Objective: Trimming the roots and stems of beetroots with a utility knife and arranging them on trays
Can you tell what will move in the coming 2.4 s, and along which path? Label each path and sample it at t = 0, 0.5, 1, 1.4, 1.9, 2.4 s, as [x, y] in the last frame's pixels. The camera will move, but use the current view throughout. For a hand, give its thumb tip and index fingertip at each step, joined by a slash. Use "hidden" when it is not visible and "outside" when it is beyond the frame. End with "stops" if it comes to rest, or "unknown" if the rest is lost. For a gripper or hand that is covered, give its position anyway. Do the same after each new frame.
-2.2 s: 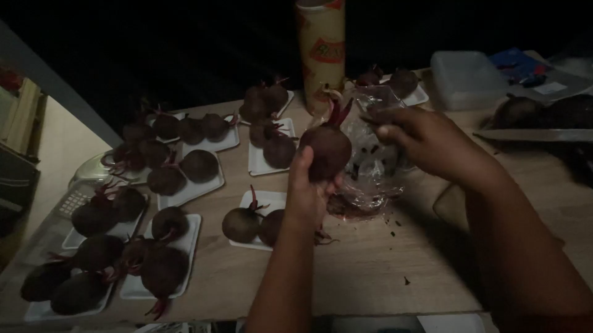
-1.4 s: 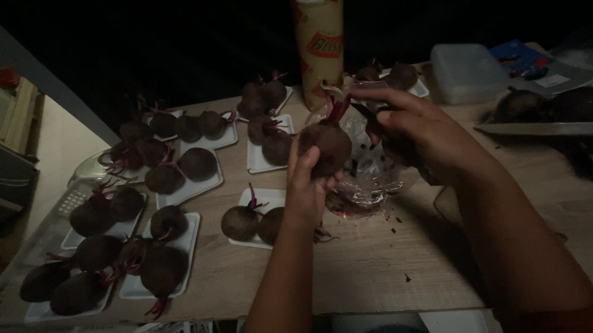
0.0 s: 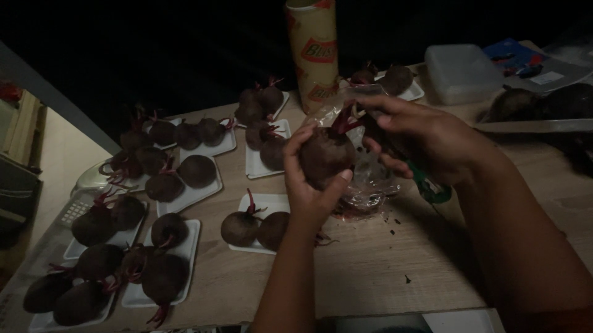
round reddish beetroot with short stems: [327, 158] [328, 158] [330, 158] [325, 159] [307, 152] [312, 154]
green-handled utility knife: [408, 165] [403, 166] [400, 167] [384, 157] [380, 125] hidden
left hand: [345, 171]/[312, 132] [345, 174]/[312, 134] [342, 169]/[312, 135] [312, 161]/[319, 141] [325, 168]/[294, 137] [319, 160]/[296, 134]
right hand: [378, 123]/[349, 103] [369, 125]/[350, 114] [366, 123]/[356, 116] [362, 132]/[350, 116] [375, 129]/[374, 107] [383, 119]/[381, 109]

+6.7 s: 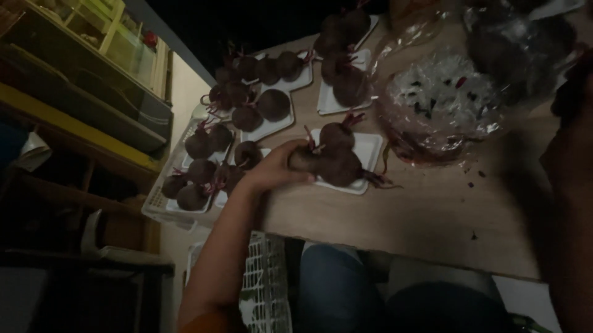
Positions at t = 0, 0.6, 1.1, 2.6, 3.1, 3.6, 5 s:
brownish beetroot with pink stems: [304, 161] [274, 146] outside [394, 32] [392, 33] [399, 35] [399, 38]
green-handled utility knife: [565, 97] [545, 86] outside [476, 11] [477, 21] stops
left hand: [311, 180]/[310, 144] [265, 144]/[271, 125] outside [407, 38]/outside [416, 43]/outside [421, 46]/[400, 4] [428, 42]/[397, 8]
right hand: outside/[569, 58] [586, 61]/[561, 67] outside [450, 7]/outside [445, 14]/[438, 5] [442, 16]/[439, 3] [437, 26]/[452, 4]

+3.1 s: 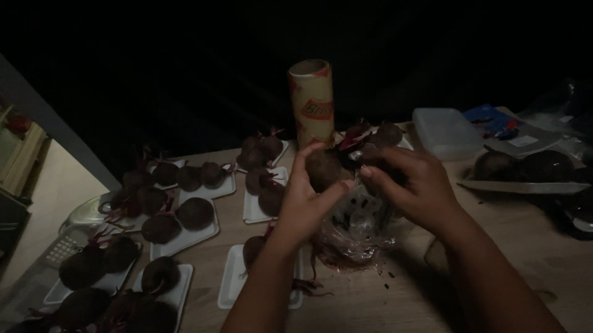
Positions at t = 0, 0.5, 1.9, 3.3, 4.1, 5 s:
left hand: [349, 181]/[324, 144] [352, 183]/[329, 149] [357, 181]/[326, 152] [337, 188]/[331, 148] [357, 192]/[333, 144] [362, 187]/[330, 145]
right hand: [366, 165]/[359, 158] [364, 166]/[359, 156] [361, 171]/[367, 157] [386, 160]/[371, 176] [371, 171]/[372, 166] [362, 171]/[363, 156]

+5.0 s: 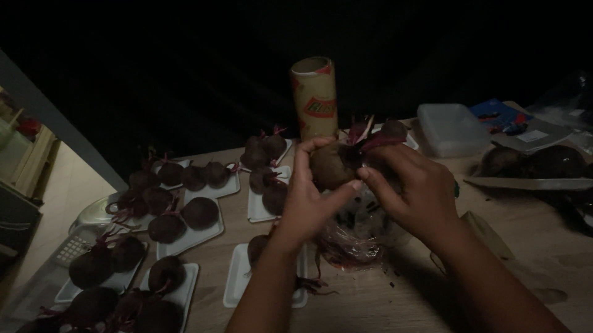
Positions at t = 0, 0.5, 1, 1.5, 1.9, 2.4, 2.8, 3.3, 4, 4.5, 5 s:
green-handled utility knife: [385, 168] [388, 169] [388, 170] [391, 171] [388, 163] [379, 160] [382, 159] [376, 161] [374, 168] [372, 167] [377, 162]
left hand: [364, 184]/[331, 142] [345, 175]/[319, 134] [358, 182]/[321, 136] [365, 182]/[321, 138] [358, 177]/[318, 140] [357, 175]/[315, 137] [360, 178]/[317, 137] [362, 178]/[319, 136] [359, 187]/[326, 141] [352, 178]/[320, 137] [351, 181]/[322, 138]
right hand: [364, 168]/[365, 154] [368, 165]/[364, 156] [367, 164]/[365, 159] [371, 162]/[365, 159] [367, 164]/[369, 153] [388, 157]/[375, 167] [389, 147]/[373, 177] [381, 158]/[371, 176] [379, 159]/[365, 176] [375, 160]/[363, 182] [380, 159]/[371, 174]

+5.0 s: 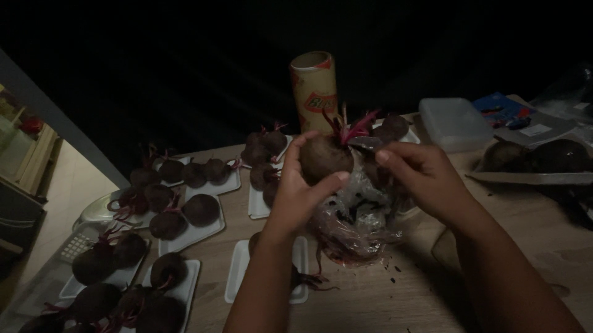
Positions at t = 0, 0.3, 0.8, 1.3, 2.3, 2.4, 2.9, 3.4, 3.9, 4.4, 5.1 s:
brownish beetroot with pink stems: [326, 160] [329, 162] [329, 161] [334, 159] [334, 161] [334, 161] [332, 159] [333, 158] [332, 159] [335, 161] [342, 163]
green-handled utility knife: [376, 157] [378, 163] [376, 158] [374, 154] [389, 158] [388, 158] [390, 159] [382, 152] [383, 156] [379, 154] [383, 157]
left hand: [350, 176]/[321, 133] [355, 179]/[333, 142] [363, 180]/[324, 134] [361, 170]/[324, 132] [350, 178]/[326, 128] [351, 181]/[327, 128] [336, 163]/[323, 130] [355, 170]/[324, 135] [361, 170]/[322, 139] [362, 172]/[324, 142] [361, 175]/[335, 144]
right hand: [380, 155]/[371, 169] [377, 158]/[365, 159] [379, 151]/[366, 155] [383, 150]/[373, 171] [382, 153]/[369, 150] [383, 155]/[370, 152] [382, 160]/[375, 150] [391, 146]/[379, 164] [391, 142]/[376, 163] [387, 145]/[377, 158] [384, 144]/[394, 166]

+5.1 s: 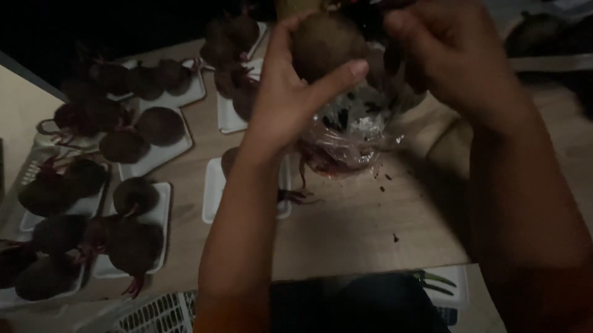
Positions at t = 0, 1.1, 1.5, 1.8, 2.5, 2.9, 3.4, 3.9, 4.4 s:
brownish beetroot with pink stems: [329, 48] [302, 31] [299, 26] [301, 30] [307, 41] [309, 48] [314, 33] [318, 34] [327, 35]
green-handled utility knife: [389, 39] [400, 29] [373, 31] [403, 20] [419, 39] [428, 31] [424, 39] [420, 36] [437, 31]
left hand: [359, 65]/[319, 17] [338, 52]/outside [331, 39]/outside [297, 24]/[297, 5] [307, 41]/[305, 2] [291, 34]/[314, 38] [318, 30]/outside [355, 58]/outside [351, 56]/outside
right hand: [393, 15]/[403, 52] outside/[398, 50] [380, 28]/[380, 58] [379, 25]/[381, 5] [370, 50]/[389, 16] [380, 35]/[393, 12] [392, 47]/[391, 36] [385, 42]/[390, 24] [393, 39]/[401, 12]

